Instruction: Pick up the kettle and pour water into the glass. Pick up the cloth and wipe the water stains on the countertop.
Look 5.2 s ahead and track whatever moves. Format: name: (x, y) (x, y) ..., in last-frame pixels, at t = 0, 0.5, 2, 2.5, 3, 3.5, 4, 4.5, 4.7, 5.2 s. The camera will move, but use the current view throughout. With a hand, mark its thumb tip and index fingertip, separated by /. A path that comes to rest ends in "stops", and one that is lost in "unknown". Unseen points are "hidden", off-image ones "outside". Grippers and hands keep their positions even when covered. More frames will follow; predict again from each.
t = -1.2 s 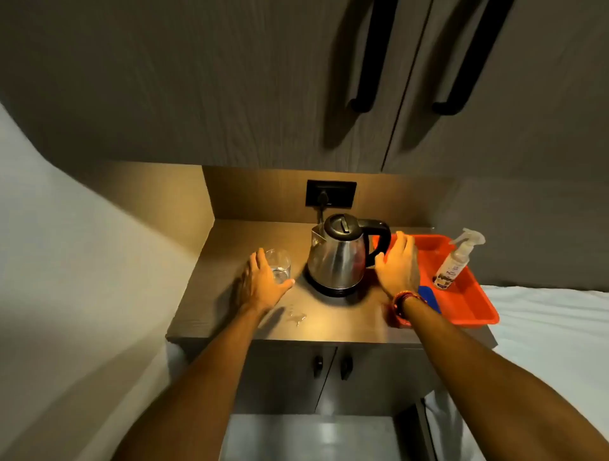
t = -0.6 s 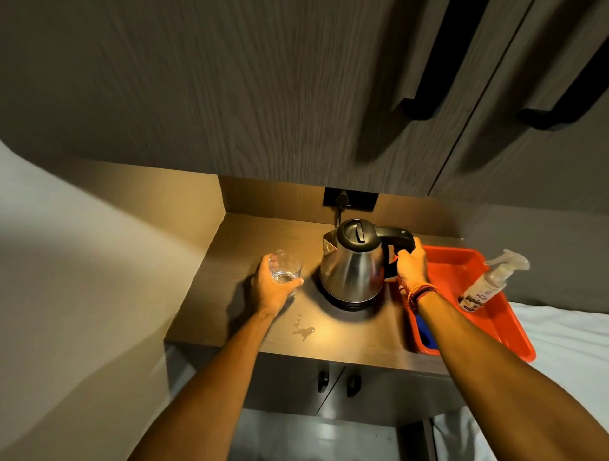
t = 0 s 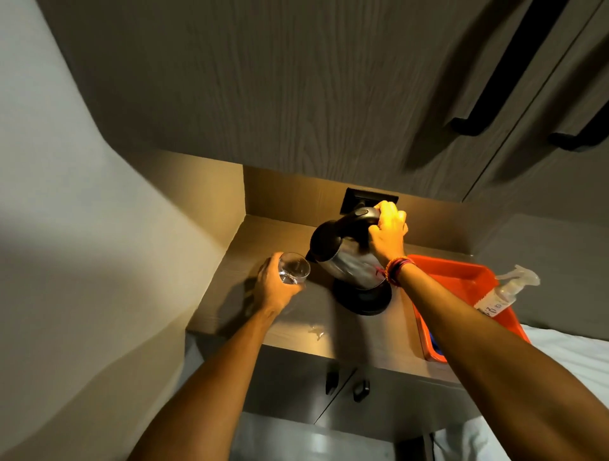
stainless steel electric kettle: (348, 254) (337, 250) (359, 258) (375, 270) stops
clear drinking glass: (293, 269) (293, 270) (300, 261) (286, 262) (270, 267) (263, 266) stops
folded blue cloth: (435, 345) (435, 345) (435, 345) (435, 345) (435, 345) (462, 340) (474, 319) (323, 331) (318, 326) (314, 323)
left hand: (307, 286)/(286, 257) (305, 291)/(288, 266) (312, 281)/(291, 251) (302, 279)/(279, 252) (287, 283)/(261, 257) (307, 297)/(297, 262) (294, 313)/(288, 291) (277, 312)/(284, 291) stops
right hand: (378, 233)/(374, 219) (364, 225)/(355, 215) (401, 250)/(396, 239) (424, 279)/(422, 255) (436, 297)/(430, 285) (453, 333)/(469, 324) (449, 297)/(457, 299) (329, 323)/(341, 306) (304, 331)/(305, 306) (302, 339)/(306, 312)

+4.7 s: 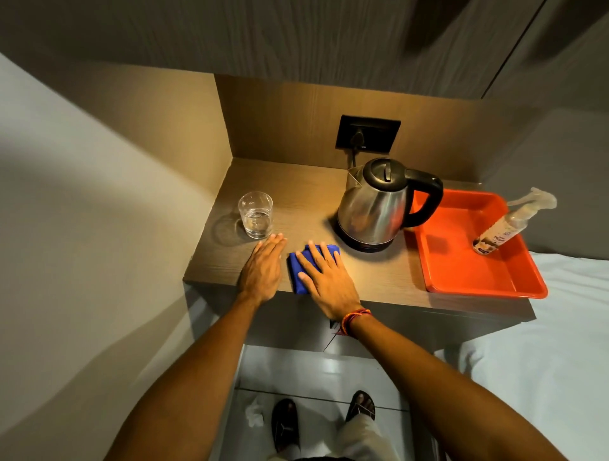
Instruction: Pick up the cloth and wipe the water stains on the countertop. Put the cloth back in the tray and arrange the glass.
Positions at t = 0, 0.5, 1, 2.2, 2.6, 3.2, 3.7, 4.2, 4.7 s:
folded blue cloth: (310, 267) (309, 270) (306, 266) (272, 257) (284, 253) (305, 249) (417, 248) (460, 265) (454, 263)
left hand: (275, 256)/(282, 236) (274, 258)/(282, 235) (272, 260)/(280, 237) (244, 260)/(239, 242) (246, 255)/(245, 239) (294, 244)/(286, 243) (400, 245)/(394, 251) (438, 250)/(425, 253) (265, 235)/(264, 234)
right hand: (302, 273)/(302, 249) (301, 281)/(304, 254) (303, 276)/(304, 251) (257, 266)/(267, 240) (275, 263)/(282, 237) (313, 254)/(319, 257) (426, 246)/(429, 245) (483, 253)/(477, 250) (295, 223)/(293, 216)

